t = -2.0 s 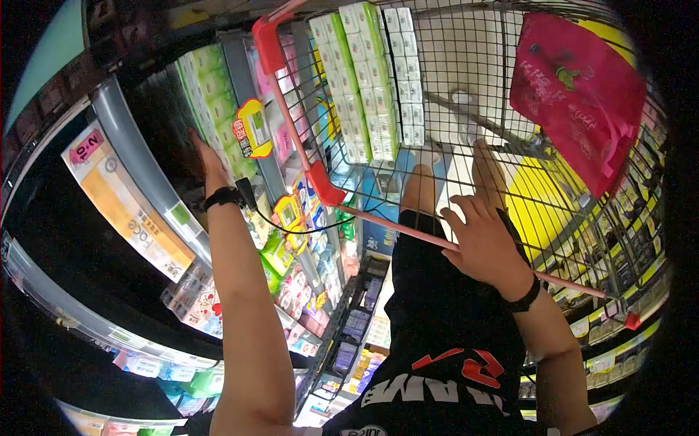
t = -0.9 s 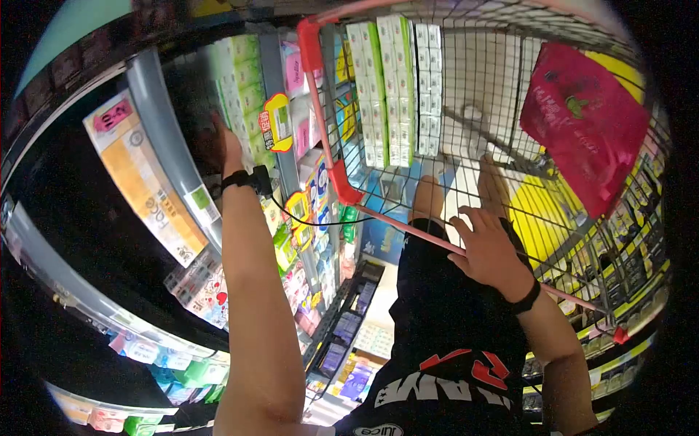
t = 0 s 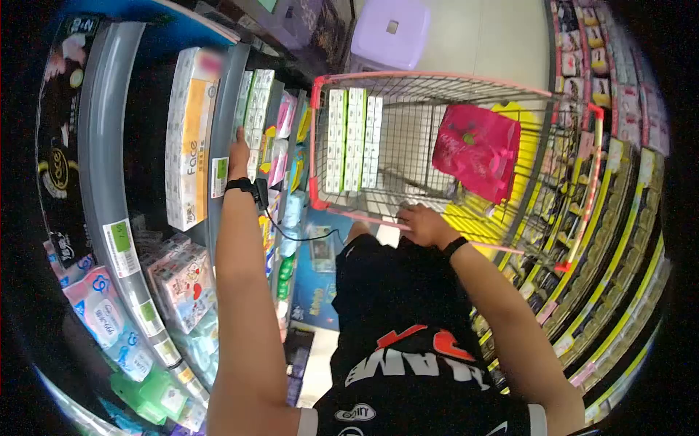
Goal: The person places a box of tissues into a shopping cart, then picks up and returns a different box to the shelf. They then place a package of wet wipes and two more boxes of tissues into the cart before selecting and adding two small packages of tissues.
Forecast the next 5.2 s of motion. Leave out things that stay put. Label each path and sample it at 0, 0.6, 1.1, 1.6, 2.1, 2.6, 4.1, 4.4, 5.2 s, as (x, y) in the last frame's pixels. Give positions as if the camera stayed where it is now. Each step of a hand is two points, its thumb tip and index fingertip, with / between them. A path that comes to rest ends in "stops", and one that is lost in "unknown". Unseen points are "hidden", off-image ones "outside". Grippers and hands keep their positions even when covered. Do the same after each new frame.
green and white tissue multipack: (260, 114) (259, 111) (258, 108) (295, 123) (449, 220) (492, 264) (439, 187) (451, 206) (440, 194)
left hand: (240, 124)/(231, 137) (268, 132)/(228, 135) (265, 137)/(238, 127) (292, 170)/(268, 150) (401, 262)/(397, 230) (408, 328)/(419, 261) (387, 263)/(363, 232) (401, 285)/(406, 263) (408, 281)/(396, 232)
right hand: (404, 233)/(400, 216) (407, 232)/(400, 216) (409, 231)/(404, 217) (412, 233)/(404, 217) (403, 270)/(410, 227) (469, 293)/(472, 249) (417, 241)/(458, 196) (431, 226)/(437, 197) (438, 197)/(418, 188)

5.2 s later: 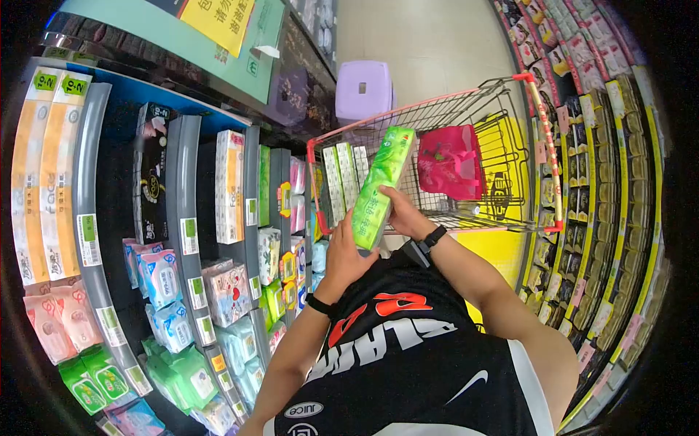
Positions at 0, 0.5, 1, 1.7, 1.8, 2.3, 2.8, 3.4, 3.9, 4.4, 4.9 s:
green and white tissue multipack: (382, 185) (375, 191) (357, 218) (393, 175) (390, 175) (366, 181) (363, 181) (355, 189) stops
left hand: (375, 248)/(350, 209) (370, 241)/(347, 213) (345, 230)/(326, 204) (351, 251)/(340, 246) (356, 268)/(345, 265) (355, 301)/(346, 299) (356, 285)/(350, 281) (318, 313)/(318, 311) (319, 332)/(319, 330) (335, 352)/(332, 348) (326, 347)/(329, 342)
right hand: (381, 187)/(371, 187) (373, 185)/(389, 173) (388, 224)/(374, 191) (389, 193)/(402, 195) (385, 192)/(398, 197) (363, 193)/(371, 191) (370, 193)/(367, 189) (357, 216)/(358, 218) (115, 252)/(85, 246) unknown

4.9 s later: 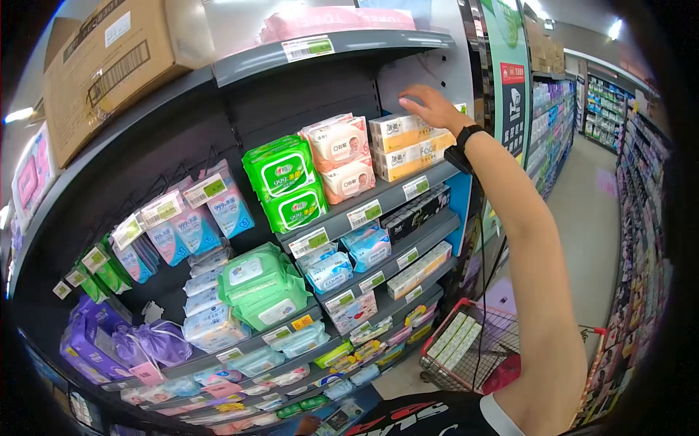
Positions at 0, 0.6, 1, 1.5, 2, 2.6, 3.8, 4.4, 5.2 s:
orange and white Face tissue multipack: (415, 128) (420, 127) (427, 147) (463, 307) (458, 321) (405, 314) (373, 341) (387, 338) (395, 334)
left hand: (315, 415)/(319, 416) (335, 429)/(337, 431) (338, 425)/(338, 426) (369, 372)/(365, 354) (410, 358)/(400, 333) (409, 364)/(399, 337) (366, 349)/(356, 331) (323, 349)/(324, 333) (340, 340)/(327, 326)
right hand: (402, 103)/(403, 97) (396, 113)/(409, 117) (431, 139)/(429, 128) (493, 271)/(483, 277) (485, 291)/(465, 289) (404, 349)/(402, 319) (439, 340)/(432, 318) (451, 317)/(441, 313) (458, 308)/(438, 310)

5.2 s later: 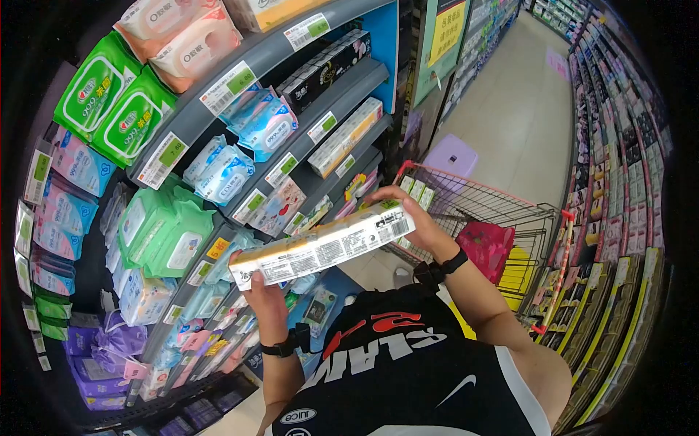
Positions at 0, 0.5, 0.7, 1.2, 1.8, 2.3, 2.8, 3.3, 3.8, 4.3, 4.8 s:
orange and white Face tissue multipack: (323, 244) (327, 253) (323, 256) (351, 250) (421, 175) (417, 204) (396, 202) stops
left hand: (255, 272)/(239, 252) (260, 279)/(240, 250) (261, 286)/(270, 243) (354, 273)/(350, 227) (365, 242)/(363, 229) (394, 249)/(392, 238) (396, 263)/(392, 253) (387, 266)/(384, 255) (326, 273)/(321, 261) (279, 298)/(273, 288) (277, 308)/(271, 301)
right hand: (405, 199)/(376, 199) (400, 206)/(380, 216) (388, 239)/(375, 229) (377, 279)/(357, 258) (420, 194)/(423, 179) (416, 210)/(423, 206) (390, 207)/(400, 206) (398, 203)/(399, 202) (408, 4)/(392, 13) outside outside

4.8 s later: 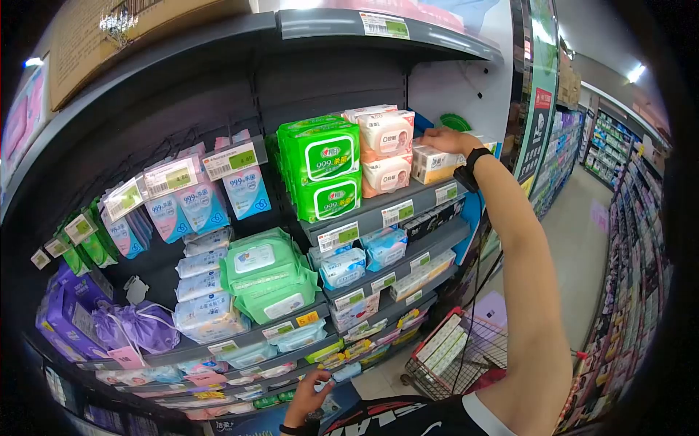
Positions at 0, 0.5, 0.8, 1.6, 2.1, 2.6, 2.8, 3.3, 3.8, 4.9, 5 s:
orange and white Face tissue multipack: (428, 143) (428, 143) (428, 143) (428, 143) (426, 144) (425, 144) (430, 144) (427, 144) (431, 134) (477, 114) (492, 118)
left hand: (332, 383)/(328, 376) (353, 385)/(349, 377) (361, 387)/(358, 380) (361, 384)/(356, 377) (362, 381)/(358, 375) (365, 382)/(361, 375) (367, 381)/(363, 374) (362, 387)/(357, 381) (357, 384)/(352, 379) (381, 385)/(378, 378) (384, 383)/(380, 376)
right hand: (419, 140)/(425, 142) (421, 139)/(428, 133) (424, 147)/(431, 132) (421, 149)/(426, 137) (415, 146)/(422, 135) (413, 148)/(415, 139) (411, 145)/(407, 137) (409, 145)/(405, 142) (415, 127)/(414, 126) (491, 121)/(496, 97) (516, 133)/(530, 113)

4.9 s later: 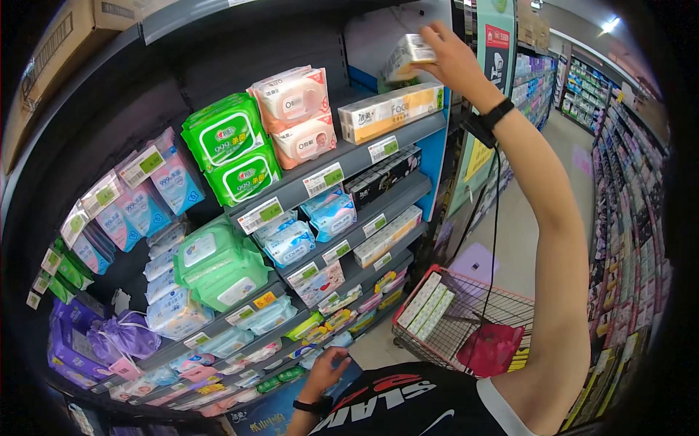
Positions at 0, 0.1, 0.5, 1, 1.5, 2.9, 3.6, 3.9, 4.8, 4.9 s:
orange and white Face tissue multipack: (408, 58) (425, 59) (503, 251) (387, 306) (352, 309) (460, 313) (430, 308) stops
left hand: (350, 360)/(346, 353) (352, 358)/(348, 351) (362, 352)/(362, 341) (382, 338)/(380, 308) (352, 321)/(336, 297) (425, 335)/(424, 318) (419, 333)/(417, 318) (420, 334)/(418, 319) (415, 339)/(414, 327) (417, 339)/(415, 327)
right hand: (420, 61)/(419, 32) (449, 69)/(462, 43) (549, 210)/(528, 187) (421, 272)/(411, 250) (388, 320)/(370, 315) (451, 323)/(456, 319) (423, 315)/(432, 315) (429, 316)/(430, 315) (416, 320)/(423, 322) (417, 322)/(423, 321)

